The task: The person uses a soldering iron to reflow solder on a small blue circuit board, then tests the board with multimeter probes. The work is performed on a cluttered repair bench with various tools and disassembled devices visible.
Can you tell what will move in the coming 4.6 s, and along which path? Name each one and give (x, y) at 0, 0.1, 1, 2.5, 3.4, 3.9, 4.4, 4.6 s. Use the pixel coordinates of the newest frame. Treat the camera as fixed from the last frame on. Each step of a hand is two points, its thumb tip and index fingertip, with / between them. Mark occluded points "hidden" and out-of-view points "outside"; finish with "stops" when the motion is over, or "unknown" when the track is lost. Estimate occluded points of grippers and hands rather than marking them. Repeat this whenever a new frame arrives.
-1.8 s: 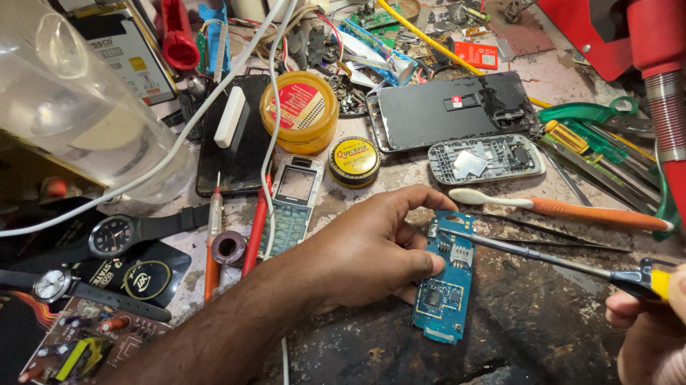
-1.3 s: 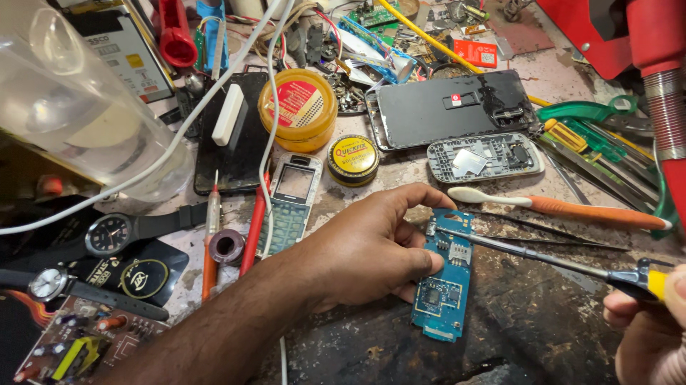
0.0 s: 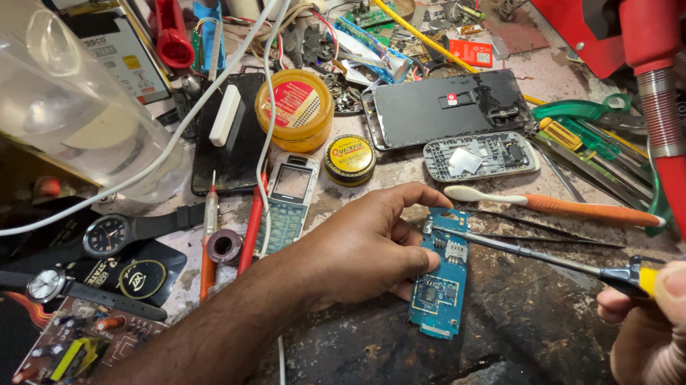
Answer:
right hand: (674, 294)/(649, 310) (671, 292)/(647, 309) (662, 288)/(636, 305) (664, 279)/(631, 310) (664, 275)/(639, 305) (664, 277)/(643, 302) (663, 287)/(641, 310) (665, 285)/(640, 312)

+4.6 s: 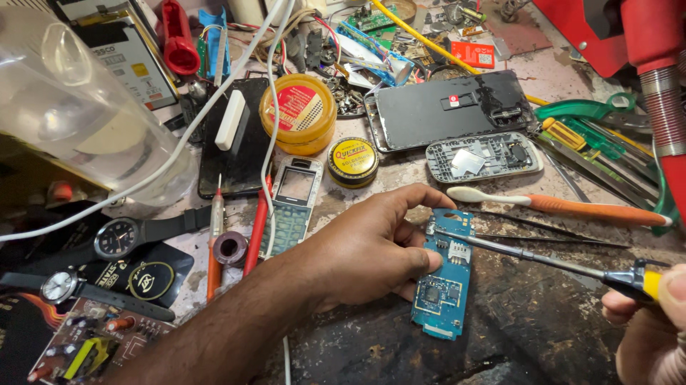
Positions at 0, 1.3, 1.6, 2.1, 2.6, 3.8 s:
yellow-handled soldering iron: (623, 279) (644, 283) (636, 282) (647, 285) stops
right hand: (677, 285)/(652, 314) (681, 284)/(651, 309) (683, 288)/(652, 311) (685, 285)/(651, 306) outside/(654, 310) outside/(654, 308)

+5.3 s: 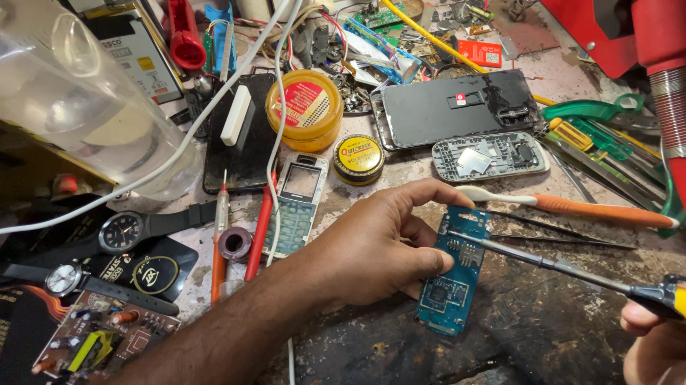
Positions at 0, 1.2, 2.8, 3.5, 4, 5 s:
small blue circuit board: (454, 271) (454, 270) (423, 203) (407, 191) stops
yellow-handled soldering iron: (650, 295) (655, 295) (674, 242) (596, 232) (588, 225) (584, 218)
left hand: (443, 268)/(468, 213) (446, 267)/(469, 213) (409, 197)/(422, 172) (415, 215)/(403, 164) (417, 218)/(406, 175) (418, 218)/(411, 173)
right hand: outside/(656, 308) outside/(655, 304) outside/(680, 278) (663, 252)/(668, 238) (665, 250)/(662, 238) (658, 241)/(651, 232)

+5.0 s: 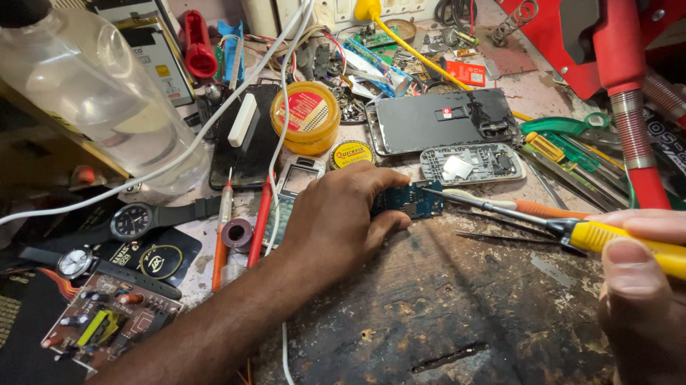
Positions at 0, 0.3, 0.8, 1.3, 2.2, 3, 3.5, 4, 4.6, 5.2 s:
yellow-handled soldering iron: (565, 229) (563, 232) (559, 231) (558, 230) (557, 230) (546, 239) (534, 248) (538, 246) stops
right hand: (631, 250)/(626, 243) (629, 255)/(626, 247) (627, 255)/(621, 249) (625, 251)/(616, 246) (625, 257)/(621, 250) (599, 263)/(613, 259) (580, 279)/(605, 276) (580, 280)/(607, 273) (583, 275)/(610, 269) (587, 272)/(609, 268)

